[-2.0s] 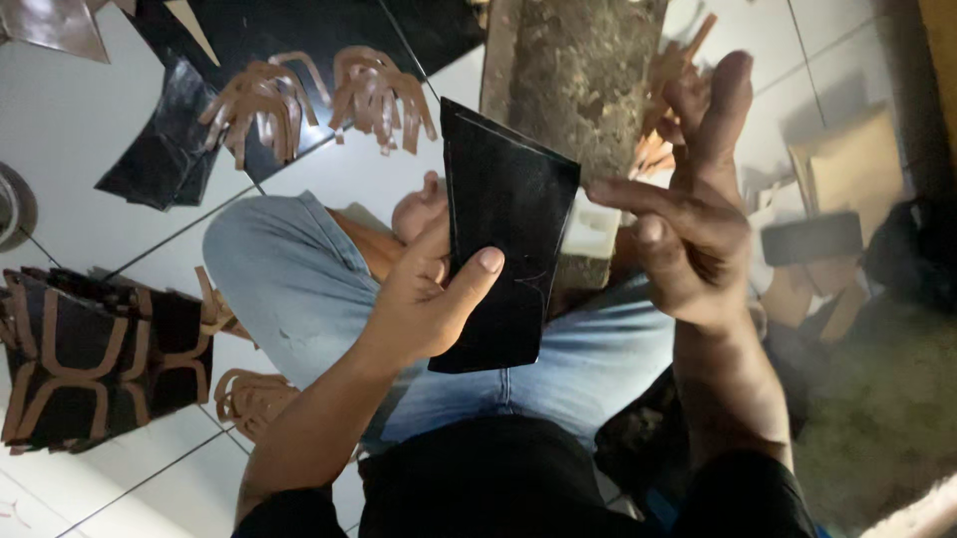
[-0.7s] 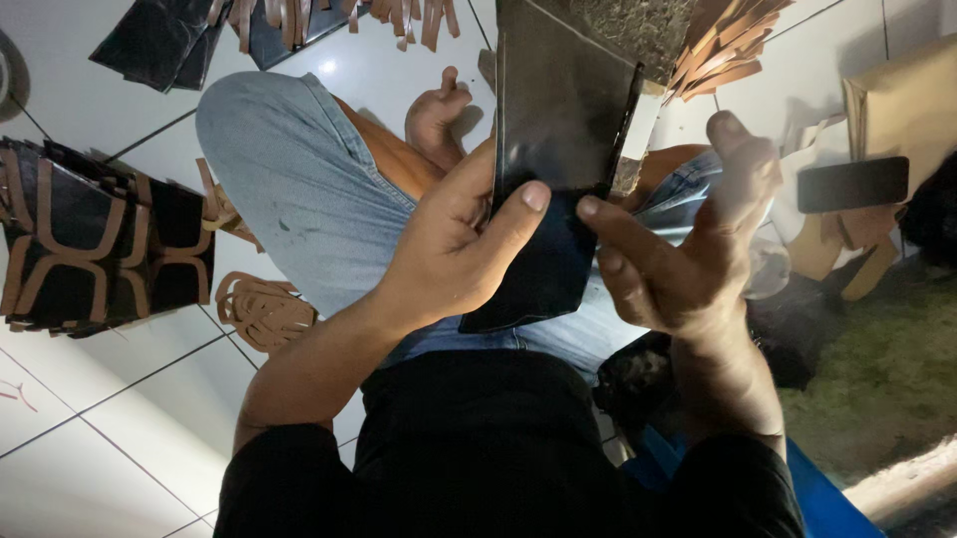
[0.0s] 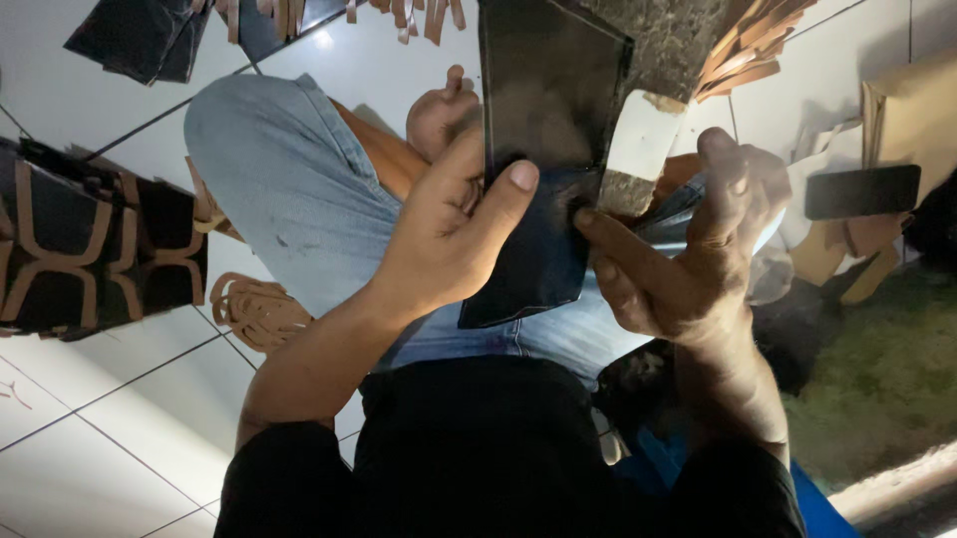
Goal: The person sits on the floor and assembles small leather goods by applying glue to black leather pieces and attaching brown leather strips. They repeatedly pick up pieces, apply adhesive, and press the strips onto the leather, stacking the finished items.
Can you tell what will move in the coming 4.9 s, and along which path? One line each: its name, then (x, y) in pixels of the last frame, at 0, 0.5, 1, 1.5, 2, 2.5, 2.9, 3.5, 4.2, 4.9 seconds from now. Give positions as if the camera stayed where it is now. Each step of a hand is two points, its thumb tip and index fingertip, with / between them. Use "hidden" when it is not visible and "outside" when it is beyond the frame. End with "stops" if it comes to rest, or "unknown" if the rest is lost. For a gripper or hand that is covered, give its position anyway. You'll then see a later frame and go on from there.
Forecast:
black leather piece: (544, 164) (464, 106) (465, 96) (493, 63) (555, 100) (598, 166) (590, 155) (572, 137) (571, 205) (532, 128)
left hand: (525, 174)/(545, 144) (480, 177)/(455, 54) (487, 173)/(462, 50) (508, 146)/(516, 82) (529, 196)/(552, 112) (547, 261)/(575, 147) (545, 256)/(570, 146) (539, 221)/(549, 117) (491, 276)/(528, 211) (520, 209)/(520, 107)
right hand: (606, 253)/(594, 219) outside unknown

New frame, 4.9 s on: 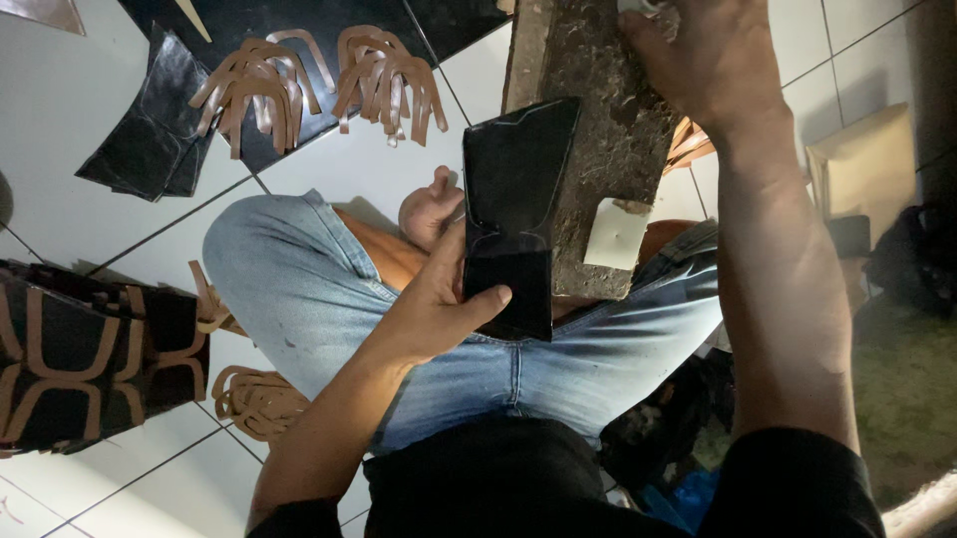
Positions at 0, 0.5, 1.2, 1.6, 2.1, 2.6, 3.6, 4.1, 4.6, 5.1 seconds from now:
black leather piece: (511, 224) (519, 218) (505, 211) (539, 254) (552, 299) (554, 301) (564, 289) (533, 267) (456, 214) (452, 226)
left hand: (509, 297)/(498, 206) (510, 285)/(496, 192) (502, 282)/(491, 191) (516, 328)/(507, 218) (527, 370)/(530, 262) (534, 374)/(534, 264) (541, 365)/(538, 257) (522, 341)/(501, 222) (465, 278)/(424, 198) (458, 303)/(426, 210)

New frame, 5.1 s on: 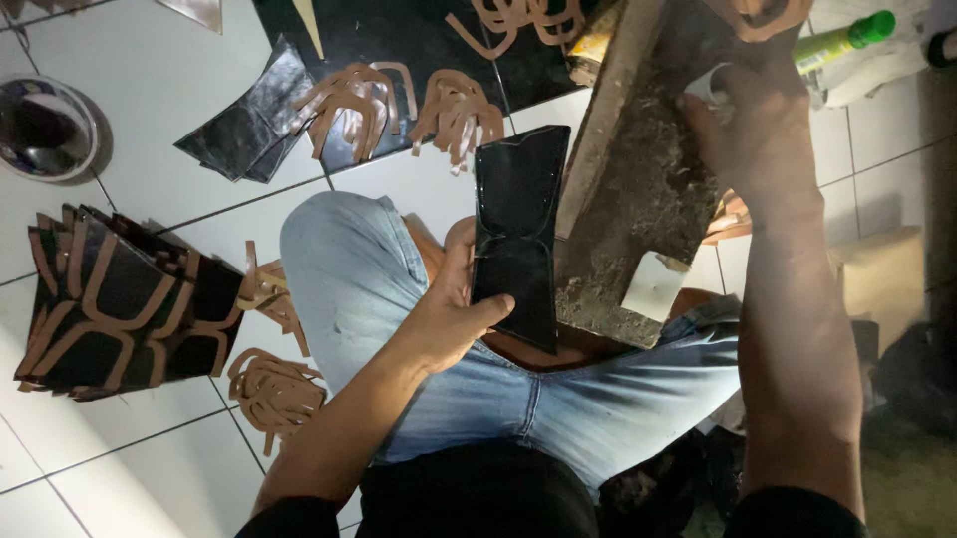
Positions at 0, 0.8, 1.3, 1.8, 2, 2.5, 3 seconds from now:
black leather piece: (517, 236) (528, 198) (566, 209) (605, 244) (612, 253) (600, 246) (595, 244)
left hand: (507, 306)/(498, 218) (526, 284)/(510, 193) (547, 299)/(545, 218) (576, 337)/(581, 250) (583, 344)/(593, 261) (577, 336)/(581, 244) (575, 326)/(572, 237)
right hand: (693, 110)/(714, 92) (724, 96)/(748, 81) (730, 298)/(674, 270) (683, 298)/(634, 275) (676, 297)/(631, 275) (679, 316)/(637, 289) (650, 356)/(620, 326)

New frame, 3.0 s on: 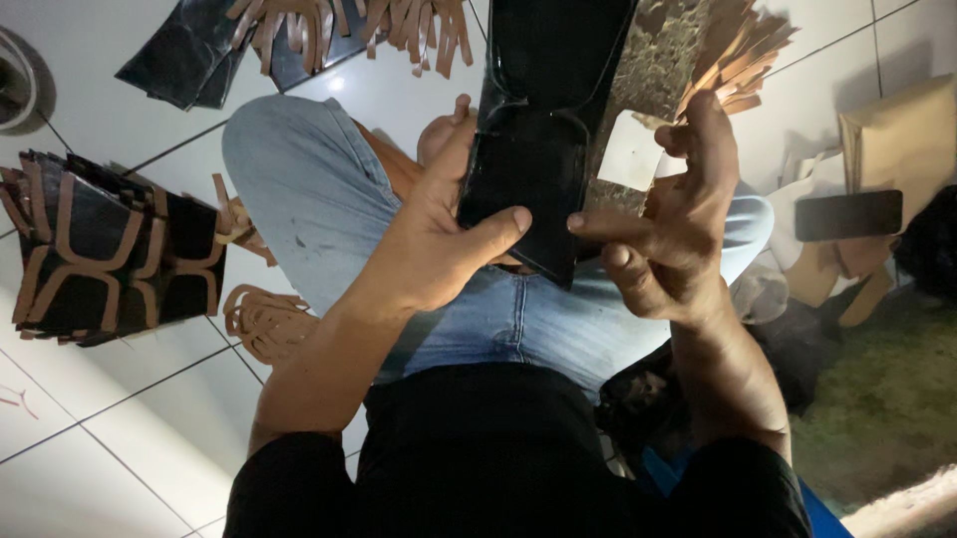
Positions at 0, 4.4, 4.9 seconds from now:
black leather piece: (538, 123) (593, 106) (593, 106)
left hand: (526, 221)/(512, 117) (282, 75)/(272, 65) (253, 57)/(245, 55)
right hand: (611, 246)/(582, 219) (736, 207)/(764, 182) (742, 208)/(775, 192)

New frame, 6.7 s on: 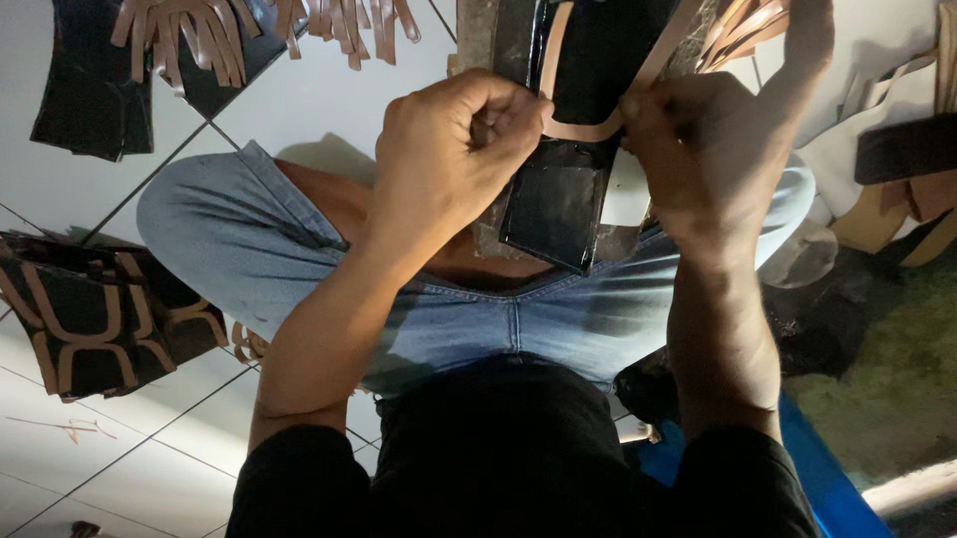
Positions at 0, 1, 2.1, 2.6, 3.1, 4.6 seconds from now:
long U-shaped brown leather strip: (583, 131) (564, 129) (577, 135) (572, 131) (575, 126) (556, 146)
left hand: (543, 112)/(531, 107) (541, 106)/(512, 114) (533, 162)/(522, 137) (605, 214)/(591, 143) (609, 207)/(571, 163) (554, 207)/(531, 147)
right hand: (656, 115)/(809, 14) (591, 133)/(734, 21) (641, 107)/(753, 8) (692, 64)/outside (671, 56)/outside (579, 84)/(560, 17)

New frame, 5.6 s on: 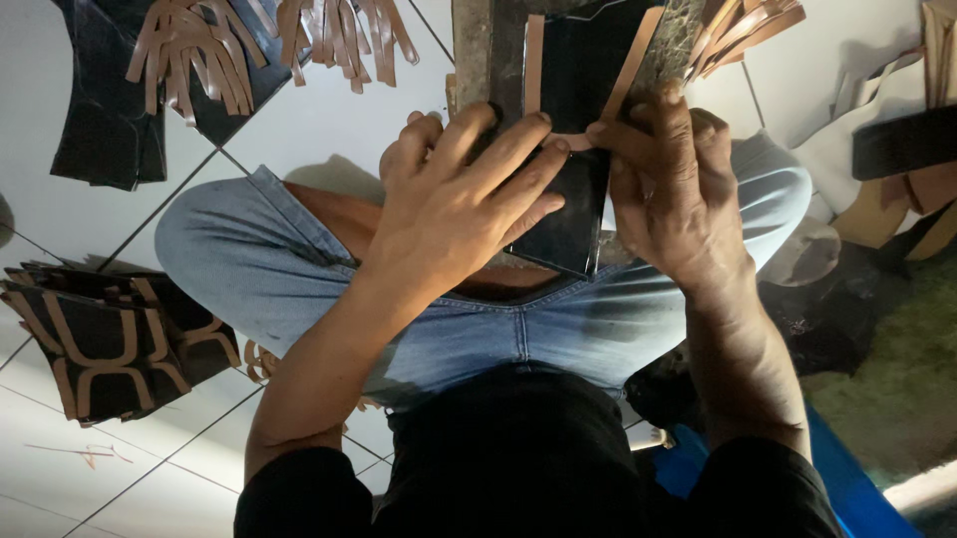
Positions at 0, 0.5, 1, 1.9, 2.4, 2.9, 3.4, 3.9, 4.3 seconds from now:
long U-shaped brown leather strip: (573, 142) (475, 103) stops
short U-shaped brown leather strip: hidden hidden hidden hidden hidden (235, 257) (144, 318) (131, 354) (426, 283)
left hand: (552, 203)/(545, 153) (545, 201)/(539, 133) unknown
right hand: (622, 144)/(676, 84) (671, 162)/(687, 100) (739, 209)/(802, 169) (779, 130)/(828, 89) (769, 117)/(809, 75) (742, 154)/(785, 118) (778, 177)/(853, 139) (700, 216)/(776, 182) (497, 288)/(521, 251)

